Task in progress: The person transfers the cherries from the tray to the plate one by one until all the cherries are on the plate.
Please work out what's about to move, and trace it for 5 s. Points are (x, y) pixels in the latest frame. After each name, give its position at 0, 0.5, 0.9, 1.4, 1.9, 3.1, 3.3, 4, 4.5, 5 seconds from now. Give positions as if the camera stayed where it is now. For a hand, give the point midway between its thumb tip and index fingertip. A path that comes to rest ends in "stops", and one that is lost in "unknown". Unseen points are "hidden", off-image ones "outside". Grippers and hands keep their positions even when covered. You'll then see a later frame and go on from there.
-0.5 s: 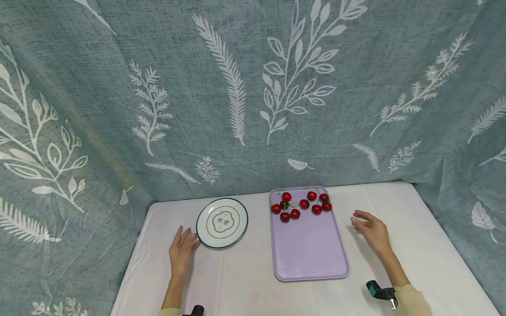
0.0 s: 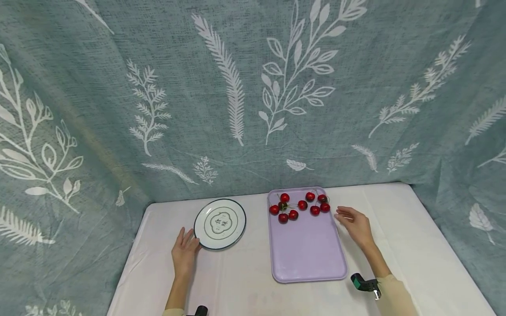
right hand: (325, 209) (310, 204) (302, 204) (296, 203) (309, 197) (317, 196) (318, 196) (322, 195) (321, 193) (316, 193)

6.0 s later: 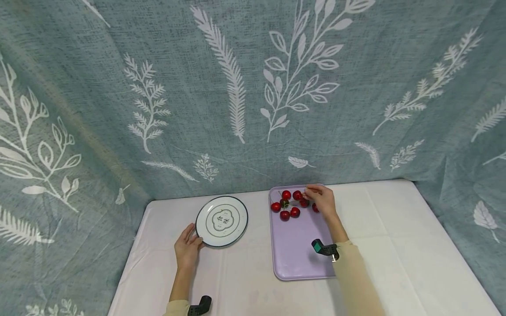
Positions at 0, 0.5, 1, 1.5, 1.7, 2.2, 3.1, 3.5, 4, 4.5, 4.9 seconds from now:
red cherry: (297, 196) (281, 200) (260, 205) (250, 206) (244, 207) (228, 212) (211, 216) (208, 221) stops
right hand: (294, 187) (279, 191) (258, 195) (248, 196) (242, 197) (227, 203) (210, 209) (207, 211) (212, 207) (236, 193) (263, 188)

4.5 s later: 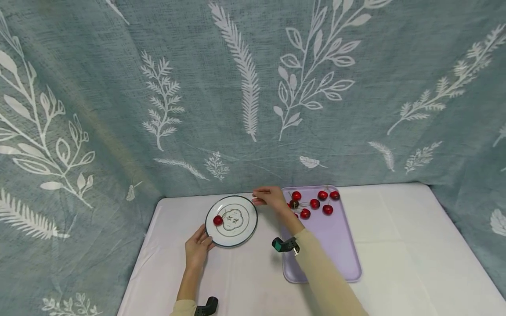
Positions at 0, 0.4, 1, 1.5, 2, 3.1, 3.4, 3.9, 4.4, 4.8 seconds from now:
red cherry: (327, 210) (327, 210) (327, 210) (327, 210) (326, 210) (332, 217) (329, 216) (324, 213) (311, 208) (302, 209)
right hand: (246, 191) (273, 185) (311, 184) (320, 192) (316, 197) (321, 202) (322, 202) (320, 200) (308, 196) (299, 197)

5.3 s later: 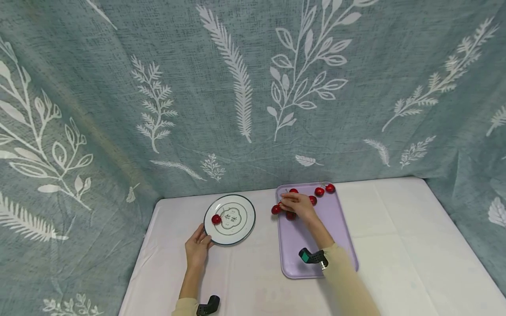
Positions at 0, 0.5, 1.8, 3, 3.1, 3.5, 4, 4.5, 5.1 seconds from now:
red cherry: (275, 210) (259, 215) (229, 214) (222, 216) stops
right hand: (272, 196) (255, 203) (226, 202) (222, 202) (223, 201) (226, 200) (244, 196) (269, 190) (285, 198)

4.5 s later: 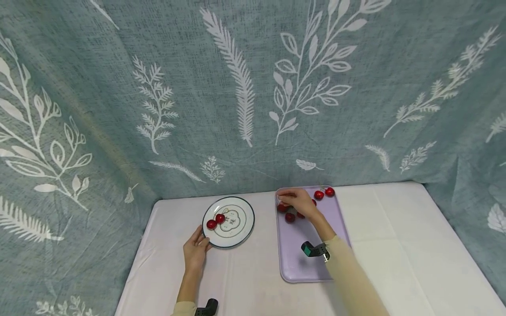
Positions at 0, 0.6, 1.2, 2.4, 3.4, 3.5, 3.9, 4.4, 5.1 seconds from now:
red cherry: (289, 218) (289, 218) (289, 218) (289, 220) (292, 216) (291, 215) (287, 214) (279, 213) (264, 216)
right hand: (268, 195) (284, 203) (284, 210) (280, 209) (289, 208) (288, 208) (285, 208) (278, 209) (264, 213)

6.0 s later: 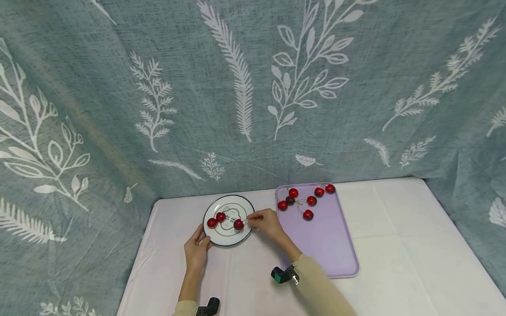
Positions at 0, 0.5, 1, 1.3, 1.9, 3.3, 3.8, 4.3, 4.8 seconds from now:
red cherry: (238, 225) (224, 230) (216, 232) stops
right hand: (239, 218) (224, 223) (218, 225) (216, 225) (219, 224) (238, 209) (260, 196) (278, 189) (284, 195)

